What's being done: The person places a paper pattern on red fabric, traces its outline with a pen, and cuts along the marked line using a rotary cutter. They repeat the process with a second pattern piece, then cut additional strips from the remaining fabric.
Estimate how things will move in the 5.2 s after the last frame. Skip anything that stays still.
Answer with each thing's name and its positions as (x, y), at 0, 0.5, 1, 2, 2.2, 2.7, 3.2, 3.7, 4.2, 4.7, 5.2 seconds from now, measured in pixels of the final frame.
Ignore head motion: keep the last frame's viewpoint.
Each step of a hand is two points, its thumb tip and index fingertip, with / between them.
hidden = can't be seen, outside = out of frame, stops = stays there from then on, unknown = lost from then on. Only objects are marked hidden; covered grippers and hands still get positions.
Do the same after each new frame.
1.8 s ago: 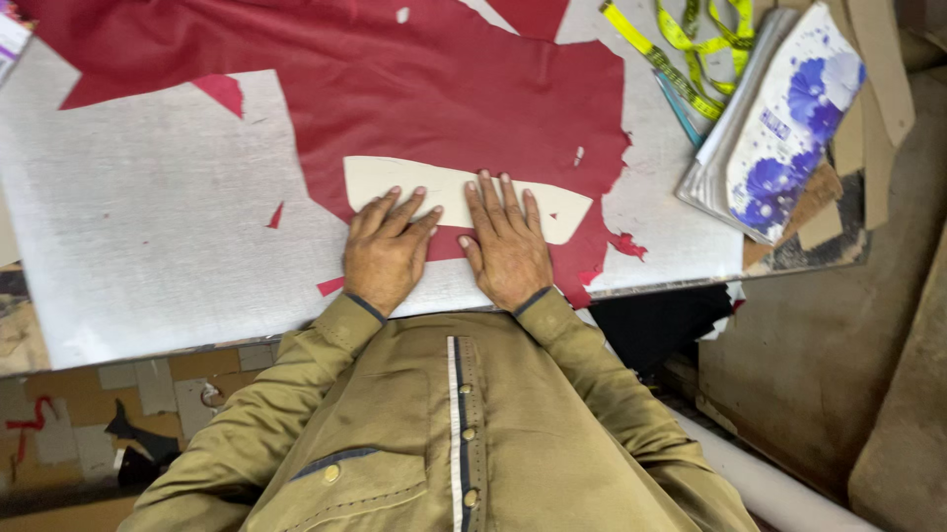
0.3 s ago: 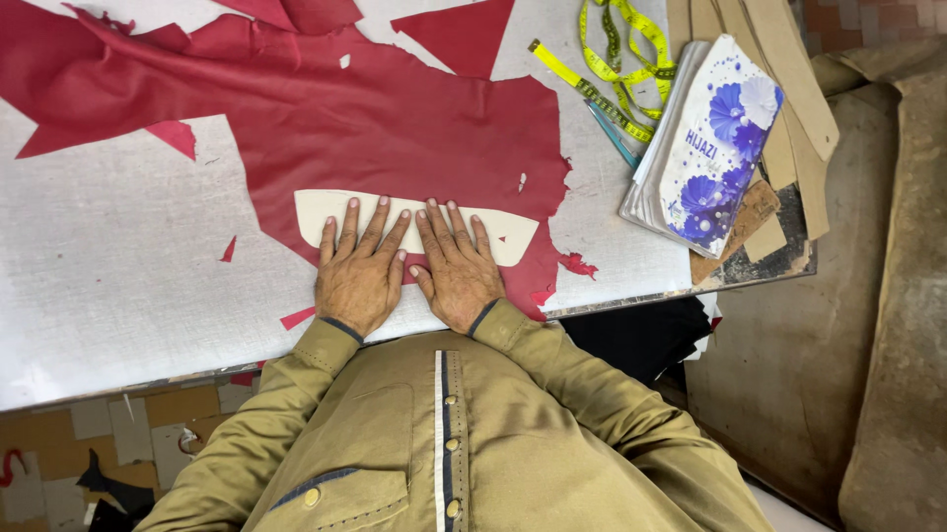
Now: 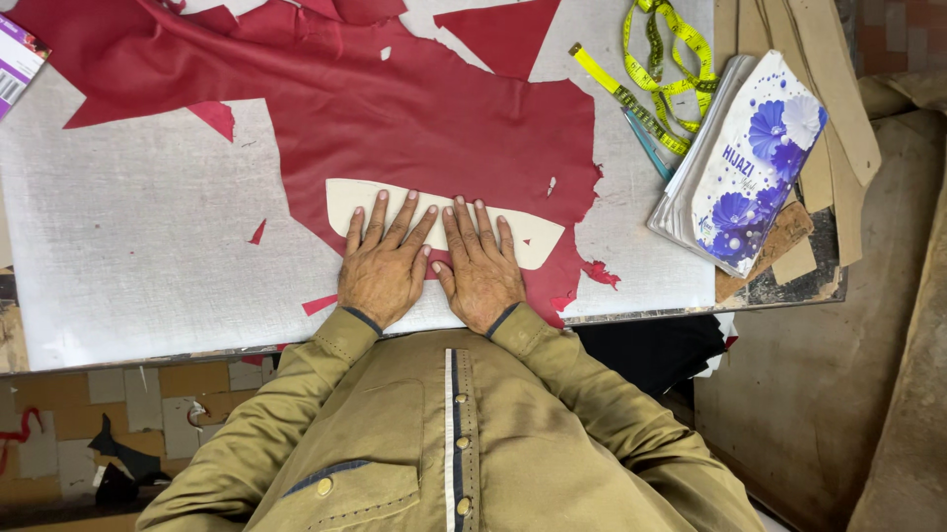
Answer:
teal craft knife: (645, 143) (645, 143) (645, 143) (645, 143) (645, 143) (645, 143) (650, 175) (547, 267) (543, 272) (542, 269) (552, 275)
white notebook with purple flowers: (747, 163) (747, 163) (747, 163) (747, 163) (760, 165) (777, 150) (744, 167) stops
left hand: (427, 251)/(435, 209) (426, 251)/(432, 210) (431, 248)/(436, 209) (432, 250)/(438, 211) (428, 251)/(434, 210) (430, 249)/(433, 209) (431, 256)/(436, 215) (321, 210)/(296, 183) (286, 200)/(265, 170) (344, 246)/(338, 224) (347, 241)/(348, 219)
right hand: (436, 265)/(451, 209) (433, 265)/(447, 209) (439, 263)/(454, 209) (542, 222)/(529, 196) (627, 201)/(650, 169) (646, 184)/(685, 145) (616, 191)/(622, 184) (530, 264)/(546, 236) (516, 281)/(544, 241) (520, 277)/(544, 239) (533, 269)/(548, 244)

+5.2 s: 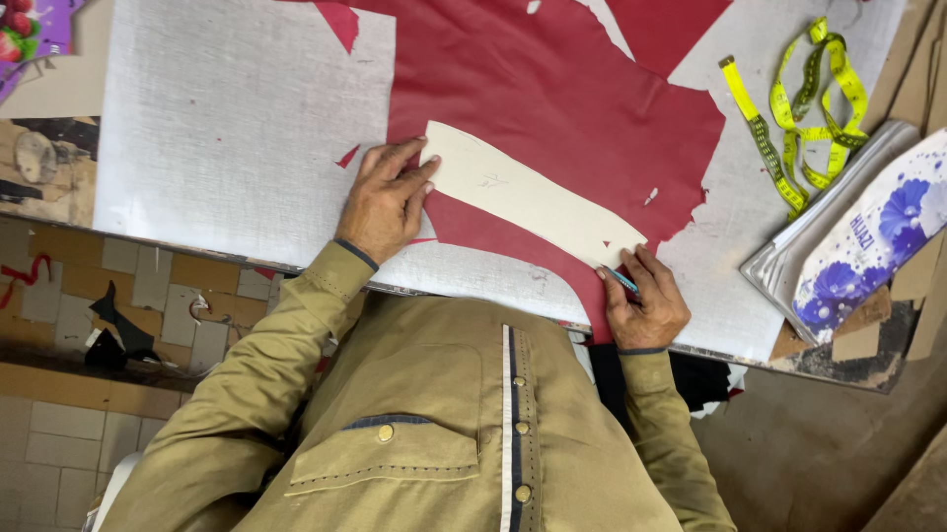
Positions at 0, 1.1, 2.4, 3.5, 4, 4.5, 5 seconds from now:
left hand: (433, 184)/(442, 161) (428, 181)/(443, 156) (465, 204)/(483, 173) (466, 211)/(500, 175) stops

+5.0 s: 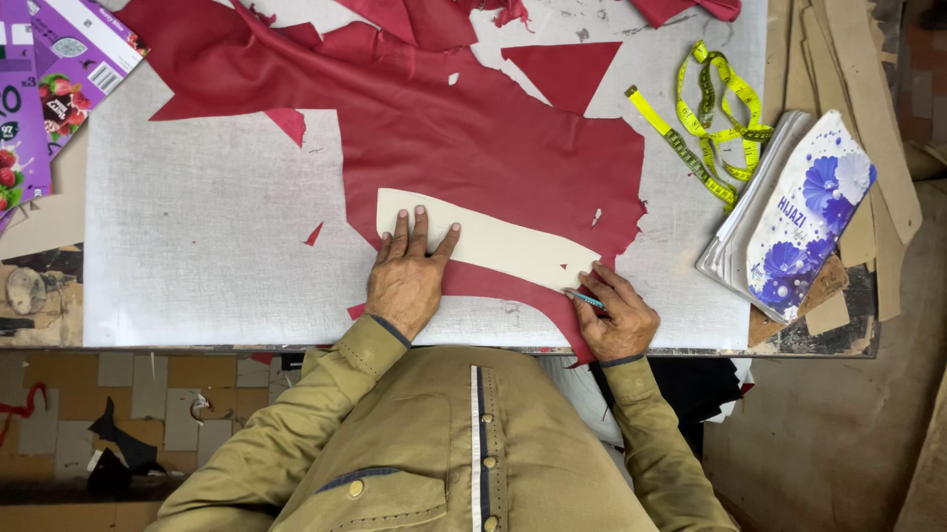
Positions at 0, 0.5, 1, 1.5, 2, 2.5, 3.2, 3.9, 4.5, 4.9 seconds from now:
cream paper pattern: (487, 241) (474, 244) (463, 239) (464, 235) (458, 246) (460, 241) (461, 240) (459, 239) (465, 228) (481, 227)
teal craft knife: (587, 300) (572, 264) (566, 287) (578, 303) (529, 247) (362, 175) (362, 172) (362, 170) (572, 274) (581, 289)
left hand: (429, 263)/(453, 227) (430, 259)/(442, 228) (438, 257)/(439, 229) (431, 255)/(432, 227) (425, 258)/(429, 229) (425, 259)/(429, 227) (425, 259)/(428, 227) (422, 262)/(431, 227) (361, 252)/(392, 225) (377, 215)/(390, 192)
right hand: (572, 294)/(585, 276) (565, 254)/(546, 245) (543, 284)/(557, 261) (564, 295)/(561, 270) (499, 209)/(478, 201) (365, 183)/(336, 181) (374, 210)/(359, 223) (382, 150)/(363, 161) (548, 265)/(551, 244) (557, 278)/(571, 255)

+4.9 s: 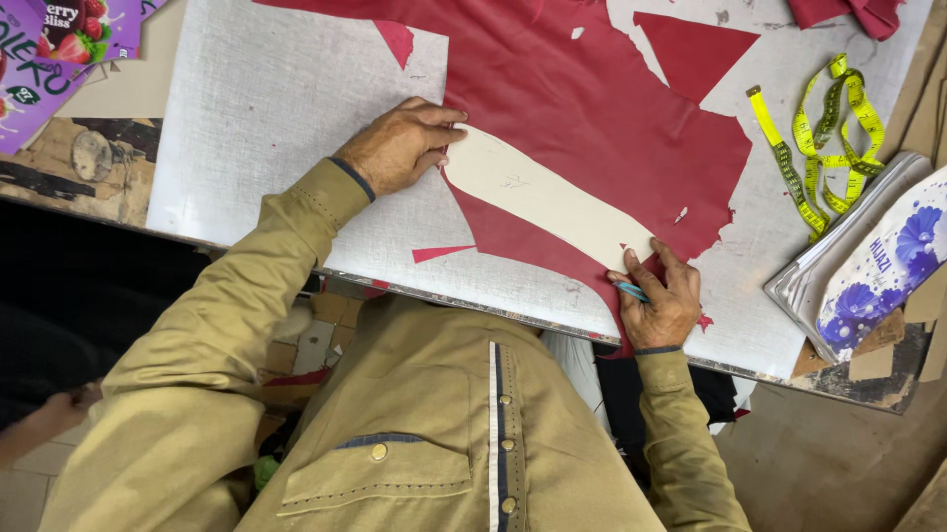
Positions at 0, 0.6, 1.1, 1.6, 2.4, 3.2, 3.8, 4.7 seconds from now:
teal craft knife: (632, 291) (630, 289) (631, 288) (522, 241) (480, 210) (544, 246) (566, 264) (559, 257)
left hand: (444, 160)/(464, 139) (446, 165)/(464, 142) (454, 178)/(477, 131) (465, 162)/(495, 157) (456, 162)/(499, 162) (479, 167)/(492, 169) (473, 160)/(485, 163) (489, 241)/(520, 215)
right hand: (609, 273)/(631, 254) (610, 270)/(630, 257) (609, 268)/(632, 253) (523, 250)/(518, 230) (478, 215)/(464, 187) (528, 239)/(514, 216) (551, 260)/(538, 234) (542, 254)/(529, 231)

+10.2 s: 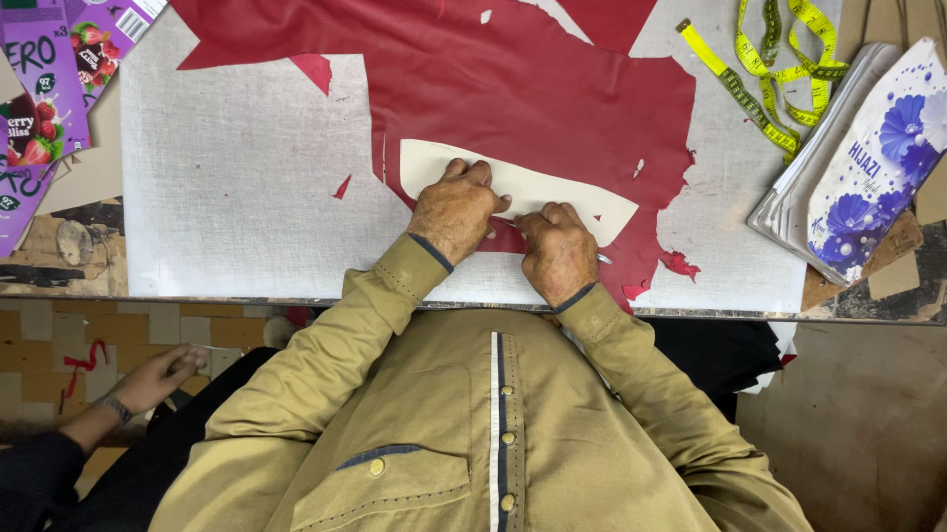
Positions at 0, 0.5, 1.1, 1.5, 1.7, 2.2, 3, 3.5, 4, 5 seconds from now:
cream paper pattern: (518, 188) (519, 187) (520, 195) (522, 196) (526, 195) (500, 195) (511, 184) (516, 185) (516, 192) (525, 205)
teal craft knife: (553, 238) (556, 237) (603, 260) (676, 298) (701, 310) (525, 166) (458, 128) (532, 163) (630, 196) (661, 273)
left hand: (489, 234)/(505, 203) (488, 237)/(507, 204) (490, 242)/(510, 206) (494, 241)/(514, 208) (498, 241)/(518, 208) (463, 213)/(475, 195) (473, 211)/(469, 214) (484, 211)/(488, 193) (491, 215)/(489, 200) (622, 239)/(640, 224)
right hand: (539, 236)/(520, 219) (540, 237)/(523, 217) (592, 258)/(574, 234) (661, 290)/(648, 269) (694, 310)/(678, 284) (521, 174)/(515, 149) (432, 129)/(419, 121) (509, 162)/(495, 150) (615, 196)/(596, 183) (658, 257)/(682, 235)

